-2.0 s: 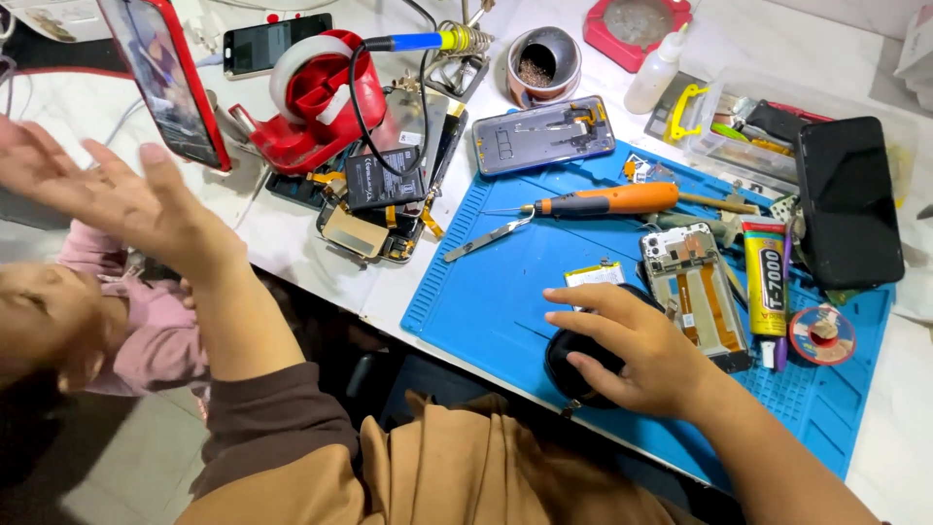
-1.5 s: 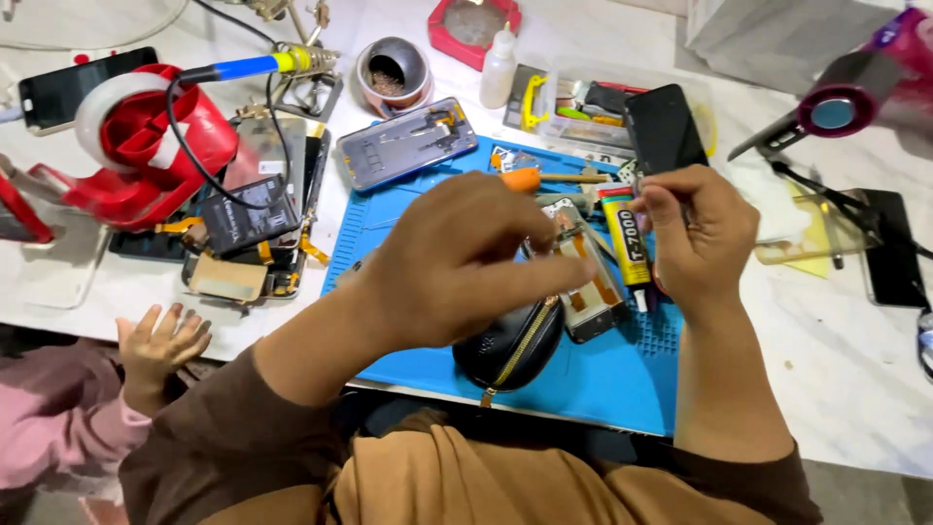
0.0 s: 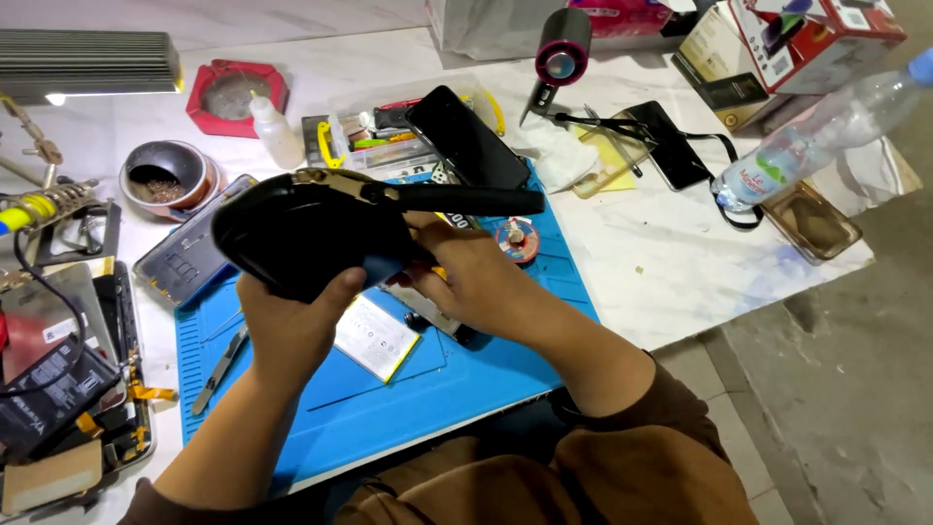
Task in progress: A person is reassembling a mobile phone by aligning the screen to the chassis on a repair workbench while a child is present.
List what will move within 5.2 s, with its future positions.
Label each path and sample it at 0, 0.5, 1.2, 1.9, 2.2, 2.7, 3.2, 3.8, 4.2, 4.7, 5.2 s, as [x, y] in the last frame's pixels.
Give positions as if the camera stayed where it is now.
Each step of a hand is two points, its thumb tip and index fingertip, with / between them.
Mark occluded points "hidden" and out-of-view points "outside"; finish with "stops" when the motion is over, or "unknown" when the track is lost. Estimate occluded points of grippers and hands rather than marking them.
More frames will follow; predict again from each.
black zippered pouch with strap: [313, 236] [305, 202] [345, 237] [478, 168] [661, 168] [640, 163] stops
open phone chassis with screen: [442, 312] [442, 312] [442, 312] [442, 312] [442, 312] [442, 312] [398, 273] [387, 207] [368, 235] [385, 250] [393, 236]
left hand: [354, 271]/[318, 225] [302, 220]/[319, 215] [327, 231]/[330, 200] [381, 249]/[353, 195] [354, 238]/[349, 213] [335, 228]/[334, 211] [345, 235]/[345, 227] [403, 254]/[395, 210] [340, 231]/[371, 218] [352, 246]/[377, 220] [379, 249]/[362, 251]
right hand: [396, 271]/[397, 251] [406, 256]/[385, 257] [429, 207]/[414, 198] [541, 142]/[567, 137] [685, 149]/[683, 140] [538, 164]/[549, 132] [416, 327]/[389, 252] [389, 255]/[400, 182] [430, 217]/[417, 165] [411, 226]/[401, 213] [418, 203]/[412, 197]

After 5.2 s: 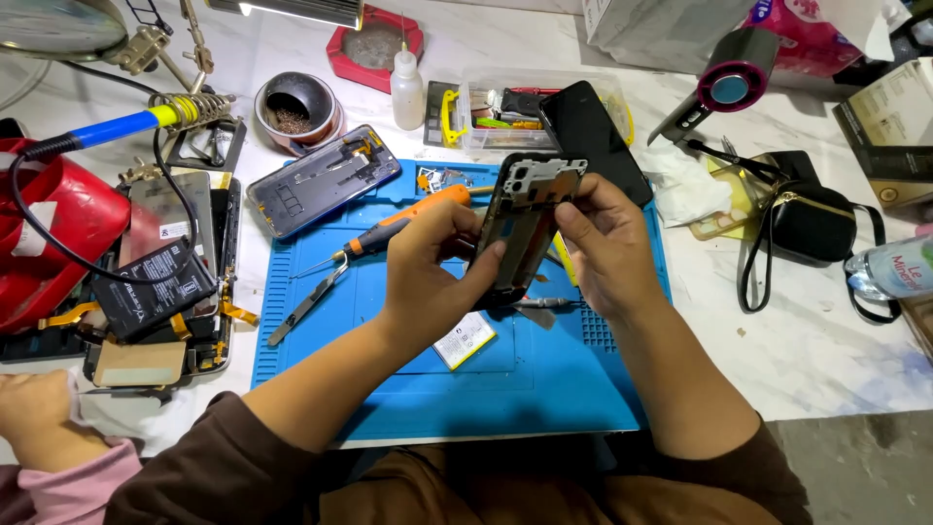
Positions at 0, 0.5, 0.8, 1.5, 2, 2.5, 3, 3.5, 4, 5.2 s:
open phone chassis with screen: [522, 230] [529, 229] [548, 244] [533, 262] [529, 265] [527, 261] [531, 265] [531, 268] [493, 211] [525, 255]
left hand: [504, 240]/[487, 237] [502, 256]/[498, 257] [492, 245]/[501, 245] [493, 243]/[504, 249] [505, 249]/[514, 260] [500, 254]/[512, 262] [509, 251]/[518, 261] [507, 255]/[521, 260] [492, 233]/[499, 252] [526, 260]/[493, 200]
right hand: [556, 203]/[550, 194] [557, 214]/[550, 197] [568, 247]/[574, 223] [595, 298]/[579, 275] [566, 333]/[565, 314] [549, 353]/[574, 303] [543, 344]/[565, 323] [558, 332]/[565, 311] [572, 246]/[627, 200] [576, 299]/[610, 303]

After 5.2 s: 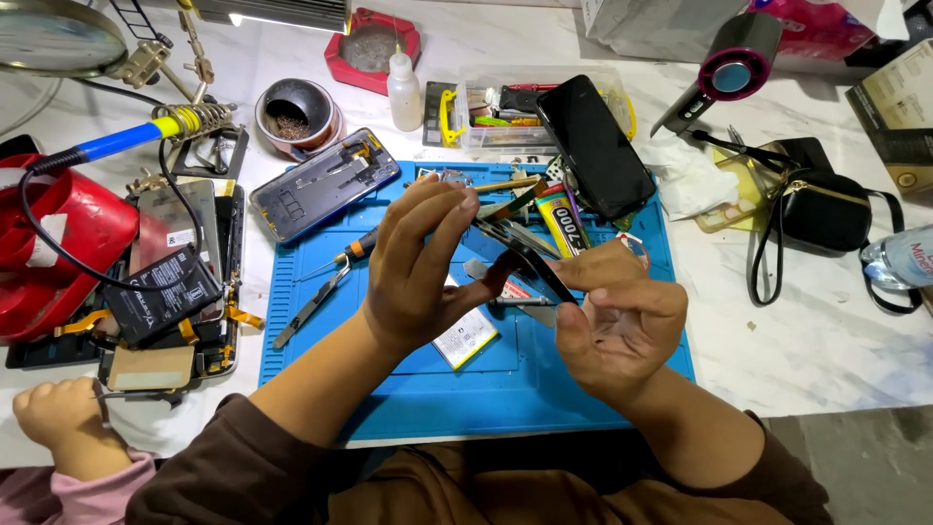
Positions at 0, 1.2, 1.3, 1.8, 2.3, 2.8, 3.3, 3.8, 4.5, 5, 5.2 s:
open phone chassis with screen: [513, 255] [524, 243] [525, 240] [515, 230] [518, 223] [499, 206] [486, 221] [498, 234] [515, 259] stops
left hand: [515, 260]/[477, 200] [503, 238]/[521, 227] [504, 236]/[523, 225] [504, 250]/[491, 206] [510, 250]/[505, 208] [514, 261]/[486, 176] [462, 236]/[499, 172] [474, 238]/[512, 200] [499, 269]/[536, 220] [500, 273]/[548, 235] [502, 273]/[548, 236]
right hand: [565, 298]/[598, 302] [580, 275]/[570, 258] [585, 268]/[574, 251] [585, 248]/[568, 226] [574, 254]/[573, 264] [593, 256]/[549, 216] [543, 253]/[543, 228] [525, 256]/[538, 238] [538, 224]/[541, 220] [538, 234]/[589, 204] [538, 234]/[596, 196]

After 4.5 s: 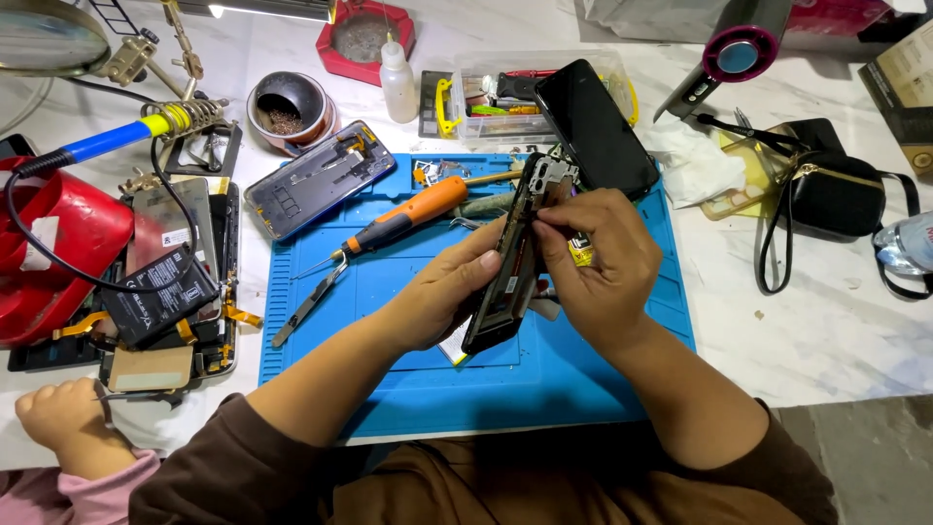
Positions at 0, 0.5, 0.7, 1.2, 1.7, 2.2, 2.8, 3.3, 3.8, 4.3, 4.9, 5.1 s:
open phone chassis with screen: [518, 251] [518, 256] [525, 253] [519, 256] [508, 258] [533, 246] [473, 272] [480, 314] [493, 281] [423, 351] [410, 369] [389, 381]
left hand: [501, 262]/[539, 210] [502, 266]/[552, 225] [504, 265]/[552, 226] [497, 268]/[548, 226] [499, 277]/[552, 240] [500, 249]/[554, 241] [520, 295]/[543, 249] [418, 293]/[427, 199] unknown
right hand: [541, 214]/[544, 210] [541, 225]/[594, 192] [541, 224]/[601, 184] [539, 234]/[598, 185] [534, 240]/[596, 192] [527, 220]/[581, 188] [567, 226]/[586, 183] [571, 226]/[584, 197] [575, 203]/[587, 181] [495, 245]/[504, 227] [473, 282]/[489, 249] [456, 294]/[473, 258]

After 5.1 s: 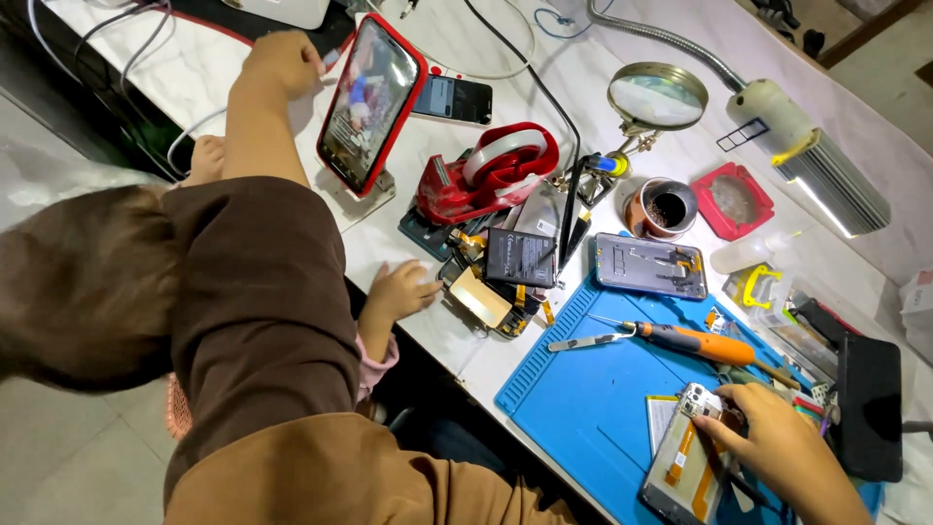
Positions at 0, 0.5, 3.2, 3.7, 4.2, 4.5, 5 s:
open phone chassis with screen: [691, 456] [657, 411] stops
black smartphone with gold rim: [450, 99] [450, 99] outside [464, 413] [502, 459] [514, 450] [532, 442]
white charging cable: [192, 128] hidden [78, 365] [267, 470] [374, 524] [407, 497] [441, 463]
right hand: [696, 417]/[712, 399] [663, 357]/[692, 299] [528, 17]/outside [503, 416]/[499, 357] [513, 467]/[527, 406] [530, 465]/[541, 401] [552, 464]/[557, 397]

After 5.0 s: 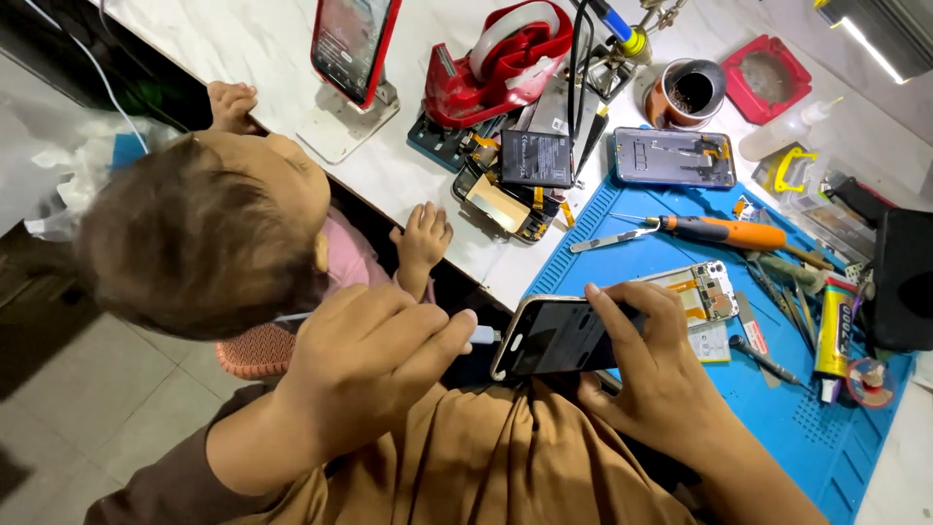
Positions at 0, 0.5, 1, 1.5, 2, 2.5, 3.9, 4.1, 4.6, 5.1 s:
black smartphone with gold rim: [566, 338] [568, 339] [576, 333] [575, 328] [578, 325] [577, 325] [461, 230] [433, 227] [394, 226] [395, 234]
white charging cable: [483, 335] [497, 338] [504, 332] [505, 325] [510, 322] [509, 323] [403, 335] [389, 337] [362, 338] [354, 341]
left hand: [450, 314]/[466, 322] [496, 321]/[446, 339] [496, 309]/[456, 333] [508, 309]/[459, 333] [512, 320]/[469, 330] [506, 319]/[468, 336] [360, 301]/[443, 270] [339, 307]/[427, 270] [304, 323]/[401, 269] [299, 325]/[392, 272]
right hand: [586, 361]/[589, 293] [581, 357]/[597, 292] [586, 352]/[607, 288] [592, 346]/[609, 285] [612, 343]/[612, 283] [612, 341]/[609, 284] [535, 274]/[534, 181] [507, 252]/[524, 150] [435, 262]/[473, 130] [447, 244]/[466, 143]

